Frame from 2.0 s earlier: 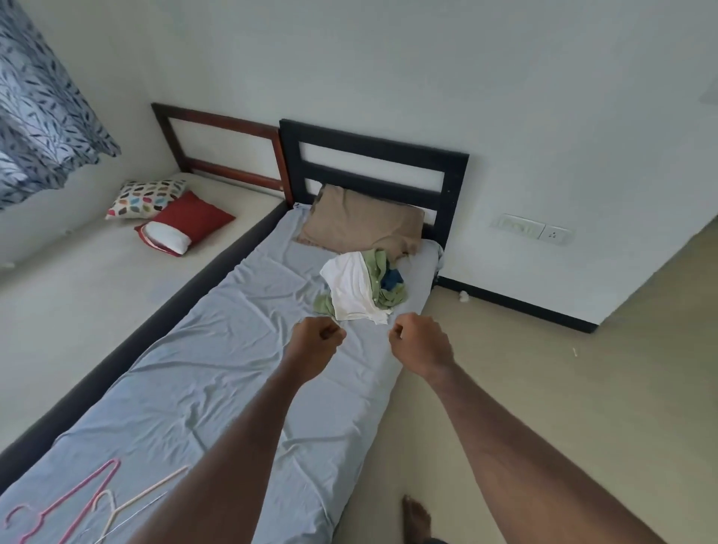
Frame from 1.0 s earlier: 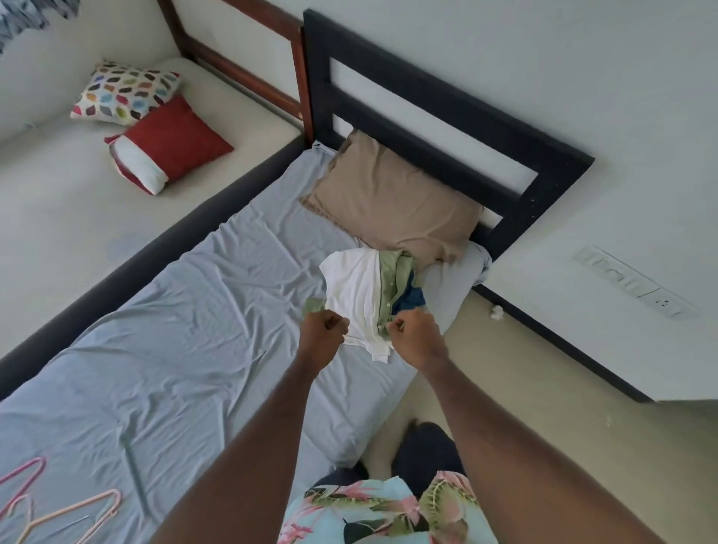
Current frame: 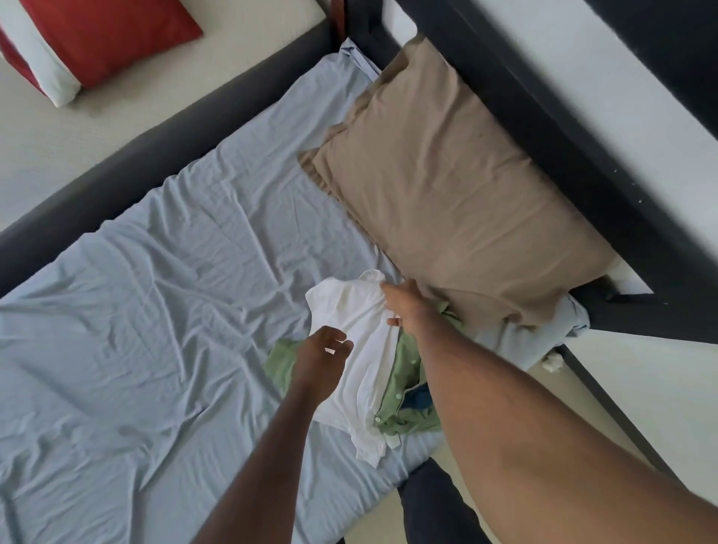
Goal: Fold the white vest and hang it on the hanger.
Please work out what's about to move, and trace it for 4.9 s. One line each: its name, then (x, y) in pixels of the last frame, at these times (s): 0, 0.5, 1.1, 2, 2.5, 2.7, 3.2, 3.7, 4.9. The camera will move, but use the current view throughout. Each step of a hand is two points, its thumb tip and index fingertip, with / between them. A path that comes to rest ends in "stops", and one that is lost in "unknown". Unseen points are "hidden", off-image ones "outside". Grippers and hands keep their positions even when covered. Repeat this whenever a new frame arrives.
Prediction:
white sleeveless vest: (359, 353) (344, 338) (347, 346) (300, 492) outside outside outside hidden hidden
left hand: (348, 343)/(346, 342) (332, 323)/(334, 330) (327, 382)/(331, 383) outside/(293, 533) outside outside unknown
right hand: (379, 284)/(392, 288) (341, 376)/(336, 369) (360, 310)/(359, 302) (278, 492)/(283, 461) outside outside unknown

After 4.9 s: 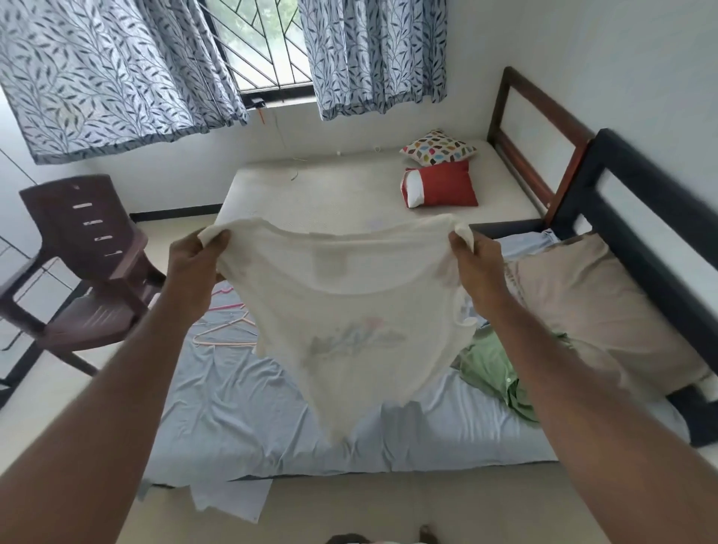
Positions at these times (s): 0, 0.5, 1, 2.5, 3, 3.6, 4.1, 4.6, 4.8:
white sleeveless vest: (342, 314) (287, 372) (261, 384) (352, 318) (358, 332) (357, 336) (355, 338) (355, 351) (354, 357)
left hand: (228, 234)/(235, 231) (162, 307)/(174, 306) (133, 286)/(157, 281) (313, 262)/(315, 262) (321, 275)/(322, 277) (322, 278)/(315, 276) (302, 336)/(300, 342) (300, 349)/(293, 350) (304, 364)/(295, 349)
right hand: (454, 234)/(458, 257) (421, 300)/(417, 303) (385, 292)/(380, 299) (390, 258)/(388, 260) (392, 272)/(395, 271) (387, 271)/(395, 265) (416, 336)/(416, 340) (411, 346)/(416, 348) (417, 372)/(422, 375)

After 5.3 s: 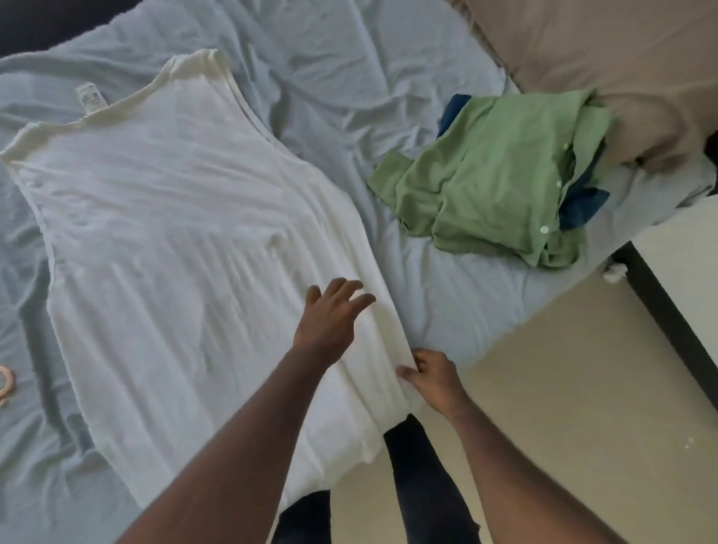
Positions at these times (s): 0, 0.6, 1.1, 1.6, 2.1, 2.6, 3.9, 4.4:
white sleeveless vest: (219, 286) (269, 274) (268, 277) (287, 280) (273, 270) (288, 270) (203, 332) (196, 318)
left hand: (340, 315)/(368, 300) (396, 280)/(400, 279) (395, 261)/(403, 243) (329, 190)/(337, 168) (296, 195)/(302, 189) (323, 159)/(324, 139) (103, 433)/(95, 422) (144, 436)/(132, 428)
right hand: (397, 371)/(397, 363) (448, 371)/(449, 370) (469, 342)/(465, 334) (360, 239)/(372, 236) (365, 254)/(377, 248) (378, 224)/(385, 230) (69, 291)/(37, 292) (114, 317)/(90, 302)

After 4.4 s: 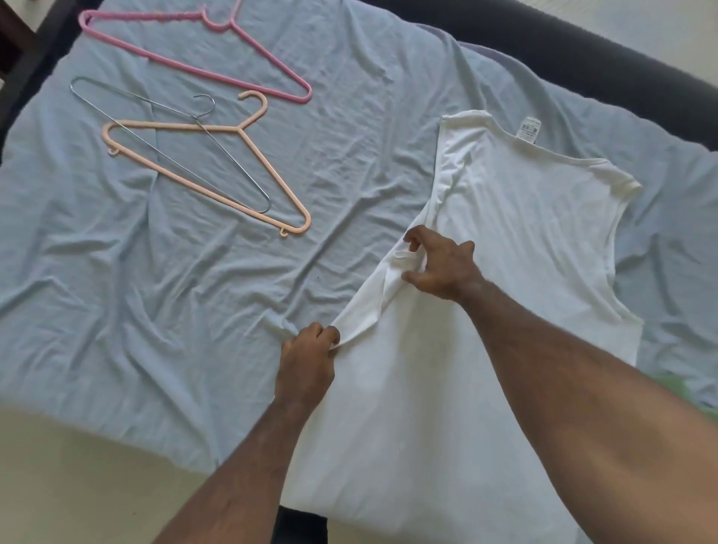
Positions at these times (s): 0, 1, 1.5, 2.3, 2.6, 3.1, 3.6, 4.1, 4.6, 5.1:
white sleeveless vest: (466, 342) (423, 339) (429, 359) (444, 383) (482, 374) (500, 356) (507, 362) (503, 364) (514, 355) (514, 362)
left hand: (326, 358)/(333, 348) (276, 456)/(267, 448) (263, 481)/(251, 480) (340, 421)/(334, 427) (413, 441)/(407, 446) (366, 503)/(356, 500) outside/(422, 541) (596, 484)/(589, 485) (593, 486)/(585, 494) (570, 488)/(569, 505)
right hand: (409, 273)/(408, 249) (357, 241)/(331, 220) (352, 241)/(337, 223) (368, 259)/(381, 223) (436, 304)/(451, 254) (411, 396)/(414, 375) (461, 428)/(453, 420) (651, 373)/(645, 372) (617, 360)/(623, 363) (617, 352)/(619, 324)

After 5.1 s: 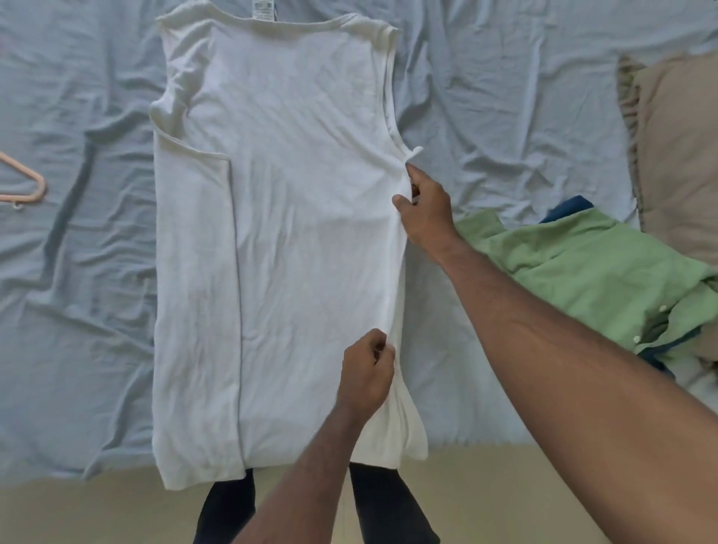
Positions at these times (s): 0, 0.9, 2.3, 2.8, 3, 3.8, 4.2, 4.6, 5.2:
white sleeveless vest: (286, 247) (257, 237) (263, 270) (242, 246) (232, 214) (266, 167) (270, 126) (271, 136) (258, 118)
left hand: (386, 348)/(380, 363) (299, 350)/(295, 361) (155, 456)/(209, 444) (159, 446)/(173, 454) (146, 340)/(176, 357) (198, 148)/(196, 153) (173, 3)/outside (175, 56)/(155, 44) (49, 141)/(49, 156)
right hand: (398, 201)/(396, 174) (327, 435)/(317, 415) (352, 438)/(300, 443) (303, 444)/(294, 438) (303, 343)/(301, 352) (356, 157)/(353, 170) (351, 5)/(371, 14) (338, 74)/(360, 42) (103, 123)/(93, 123)

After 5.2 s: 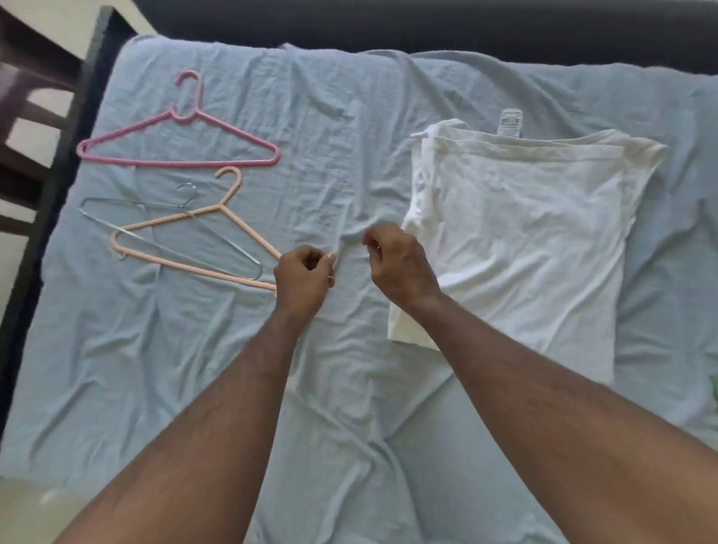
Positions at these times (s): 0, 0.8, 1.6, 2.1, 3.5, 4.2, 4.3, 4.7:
white sleeveless vest: (516, 247) (516, 247) (516, 247) (516, 247) (534, 253) (486, 306) (492, 318) (485, 316)
thin metal wire hanger: (176, 232) (176, 232) (225, 219) (259, 305) (352, 366) (366, 367) (368, 367) (380, 365)
left hand: (330, 256)/(328, 269) (223, 328)/(224, 334) (308, 384)/(308, 389) (354, 390)/(303, 400) (347, 444)/(341, 448) (353, 457)/(365, 454) (360, 459)/(372, 455) (382, 455)/(397, 456)
right hand: (378, 244)/(369, 243) (295, 279)/(298, 280) (290, 279)/(293, 271) (389, 280)/(393, 289) (438, 348)/(434, 345) (403, 429)/(383, 411) (428, 442)/(414, 411) (453, 414)/(452, 415)

